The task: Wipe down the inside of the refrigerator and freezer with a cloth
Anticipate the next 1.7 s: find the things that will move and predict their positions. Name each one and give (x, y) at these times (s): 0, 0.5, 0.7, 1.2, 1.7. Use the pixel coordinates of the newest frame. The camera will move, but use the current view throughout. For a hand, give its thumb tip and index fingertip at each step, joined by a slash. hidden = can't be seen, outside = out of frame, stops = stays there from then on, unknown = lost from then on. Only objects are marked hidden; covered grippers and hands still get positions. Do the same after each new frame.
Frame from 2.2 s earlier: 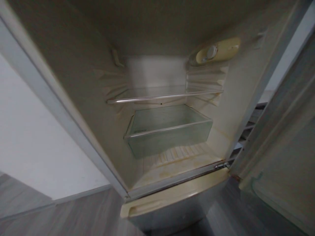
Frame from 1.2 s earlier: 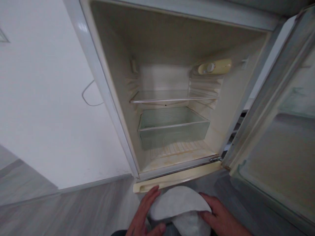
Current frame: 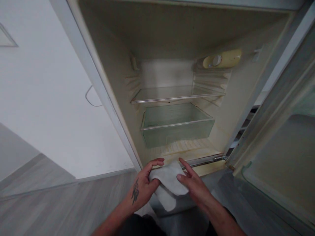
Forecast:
white cleaning cloth: (169, 182) (171, 171) (178, 169) (177, 177) (173, 167)
left hand: (160, 177)/(163, 165) (160, 171)/(162, 163) (168, 171)/(170, 163) (168, 162)/(167, 165) (166, 160)/(168, 160)
right hand: (178, 173)/(178, 160) (184, 160)/(178, 156) (181, 151)/(175, 147) (186, 148)/(178, 150) (175, 169)/(173, 158)

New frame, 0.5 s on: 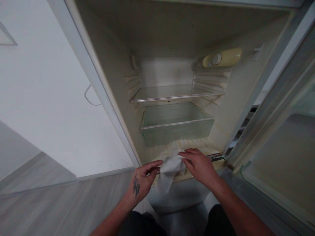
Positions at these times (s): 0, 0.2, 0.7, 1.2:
white cleaning cloth: (170, 170) (177, 168) (176, 176) (172, 167)
left hand: (159, 170)/(161, 162) (167, 170)/(169, 162) (167, 162)/(166, 164) (165, 159)/(167, 160)
right hand: (183, 159)/(177, 155) (179, 150)/(174, 147) (185, 147)/(177, 150) (174, 169)/(172, 157)

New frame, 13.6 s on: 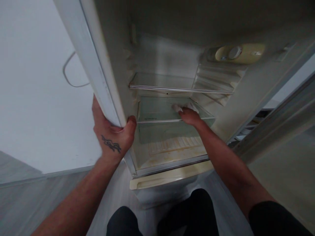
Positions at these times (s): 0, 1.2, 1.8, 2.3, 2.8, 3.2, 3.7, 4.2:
white cleaning cloth: hidden (178, 123) (181, 125) (207, 123) (147, 139) (186, 135) (175, 136) (200, 136)

